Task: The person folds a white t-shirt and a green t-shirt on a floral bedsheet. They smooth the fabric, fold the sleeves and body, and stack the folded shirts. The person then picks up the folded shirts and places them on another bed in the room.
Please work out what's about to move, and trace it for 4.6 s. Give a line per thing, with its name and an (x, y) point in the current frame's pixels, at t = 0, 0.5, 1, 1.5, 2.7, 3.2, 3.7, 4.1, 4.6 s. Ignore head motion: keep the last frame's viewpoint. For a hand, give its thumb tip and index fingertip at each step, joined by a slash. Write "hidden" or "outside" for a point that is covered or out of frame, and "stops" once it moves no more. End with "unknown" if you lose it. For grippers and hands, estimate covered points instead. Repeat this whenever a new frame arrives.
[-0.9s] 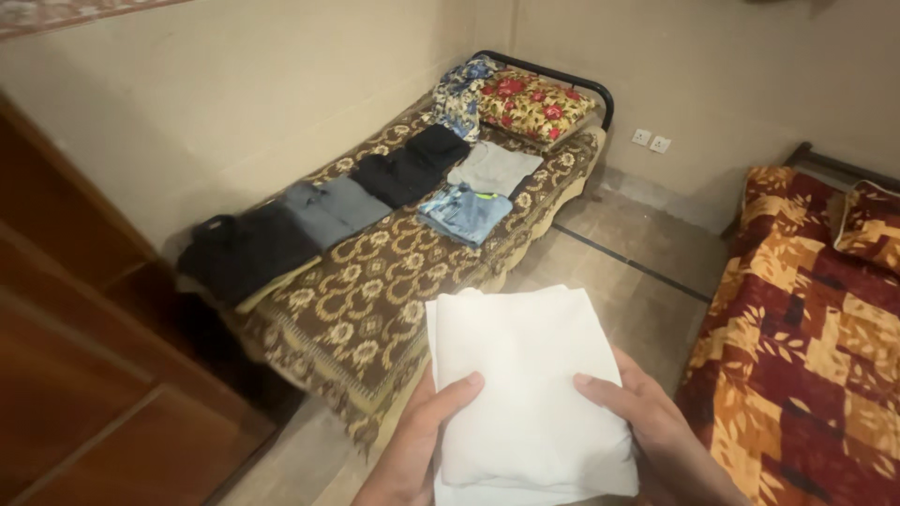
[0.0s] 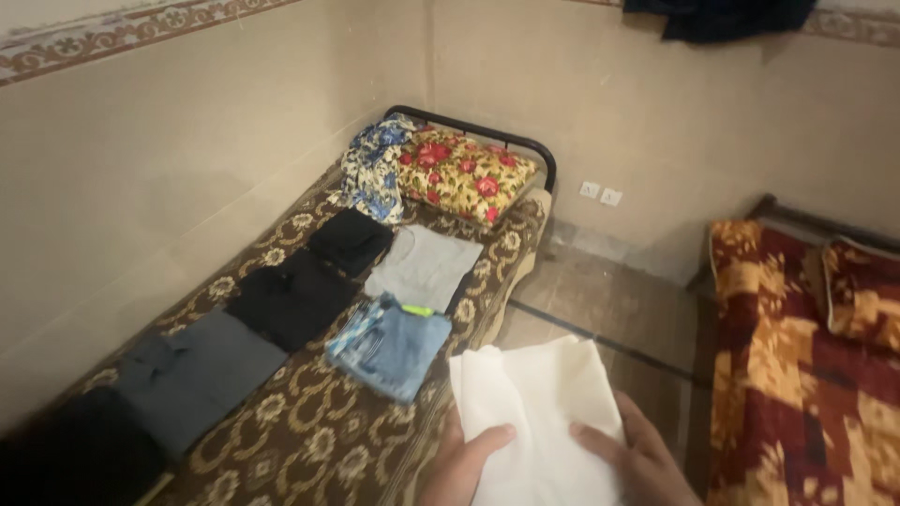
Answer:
folded white t-shirt: (537, 429) (559, 280) (497, 234) (430, 252) (404, 335) (401, 344) stops
left hand: (505, 430)/(486, 374) (540, 280)/(517, 257) (485, 229)/(469, 214) (423, 250)/(398, 248) (395, 338)/(377, 345) (390, 348)/(363, 356) (387, 343)/(374, 336) (391, 345)/(377, 339) (398, 350)/(379, 344)
right hand: (576, 422)/(581, 391) (584, 271)/(585, 254) (520, 230)/(513, 220) (452, 248)/(435, 243) (415, 326)/(409, 318) (410, 332)/(407, 313) (395, 343)/(381, 329) (396, 345)/(385, 332) (405, 345)/(390, 330)

